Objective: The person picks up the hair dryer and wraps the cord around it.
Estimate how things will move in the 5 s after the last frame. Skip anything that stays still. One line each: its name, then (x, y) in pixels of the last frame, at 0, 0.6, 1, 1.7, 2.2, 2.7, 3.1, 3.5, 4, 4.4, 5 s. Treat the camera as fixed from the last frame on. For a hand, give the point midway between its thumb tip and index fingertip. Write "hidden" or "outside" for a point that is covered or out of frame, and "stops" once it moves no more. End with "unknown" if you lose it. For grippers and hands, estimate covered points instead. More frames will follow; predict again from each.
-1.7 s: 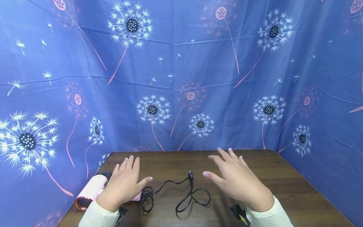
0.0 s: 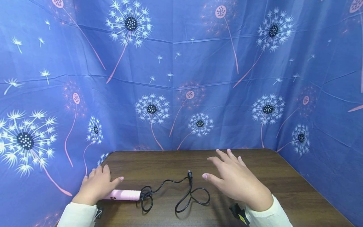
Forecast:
pink hair dryer with black cord: (111, 195) (111, 195) (111, 195) (111, 195) (109, 195) (109, 195) (109, 194) (109, 194) (110, 191) (113, 184) (123, 172)
left hand: (116, 173) (108, 174) (106, 177) (101, 183) (98, 187) (98, 188) (98, 187) (97, 187) (98, 184) (102, 177) (111, 163)

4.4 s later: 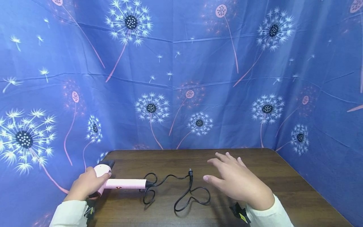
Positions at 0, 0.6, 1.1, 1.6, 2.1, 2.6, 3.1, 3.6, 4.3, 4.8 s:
pink hair dryer with black cord: (113, 183) (123, 172) (139, 161) (150, 154) (154, 150) (155, 147) (155, 147) (155, 147) (157, 150) (159, 153)
left hand: (101, 176) (111, 162) (129, 147) (137, 136) (139, 135) (138, 133) (137, 132) (137, 132) (140, 134) (144, 135)
right hand: (209, 170) (210, 166) (210, 163) (208, 164) (201, 170) (199, 174) (199, 179) (198, 183) (200, 174) (205, 167)

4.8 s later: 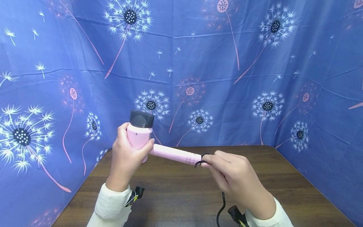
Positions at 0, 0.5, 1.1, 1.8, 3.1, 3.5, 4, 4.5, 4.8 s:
pink hair dryer with black cord: (160, 151) (163, 155) (166, 157) (168, 160) (168, 161) (168, 161) (168, 158) (166, 155) (165, 154)
left hand: (144, 133) (150, 135) (153, 136) (155, 137) (156, 137) (155, 137) (154, 136) (151, 134) (150, 133)
right hand: (207, 166) (210, 163) (213, 158) (213, 156) (211, 156) (209, 158) (209, 158) (206, 159) (205, 162)

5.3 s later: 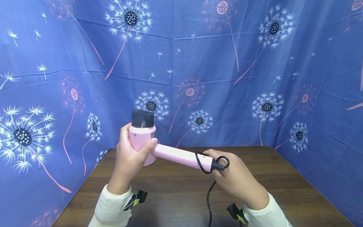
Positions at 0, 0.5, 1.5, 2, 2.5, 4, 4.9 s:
pink hair dryer with black cord: (164, 151) (161, 148) (155, 142) (152, 142) (151, 141) (157, 147) (160, 151)
left hand: (148, 132) (144, 131) (135, 128) (133, 127) (132, 127) (139, 130) (144, 132)
right hand: (210, 162) (212, 164) (206, 172) (210, 182) (210, 183) (207, 172) (207, 168)

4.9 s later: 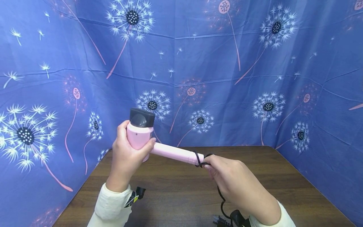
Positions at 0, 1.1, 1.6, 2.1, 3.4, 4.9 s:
pink hair dryer with black cord: (162, 150) (163, 152) (165, 154) (165, 155) (165, 157) (165, 158)

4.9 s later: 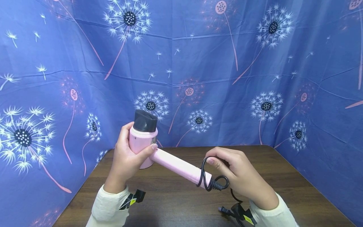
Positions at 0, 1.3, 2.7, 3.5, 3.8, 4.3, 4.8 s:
pink hair dryer with black cord: (163, 158) (161, 148) (142, 131) (135, 131) (137, 131) (143, 136) (150, 141)
left hand: (149, 135) (144, 131) (120, 125) (110, 125) (113, 125) (120, 126) (130, 128)
right hand: (211, 162) (208, 157) (200, 166) (203, 169) (207, 170) (210, 164) (217, 160)

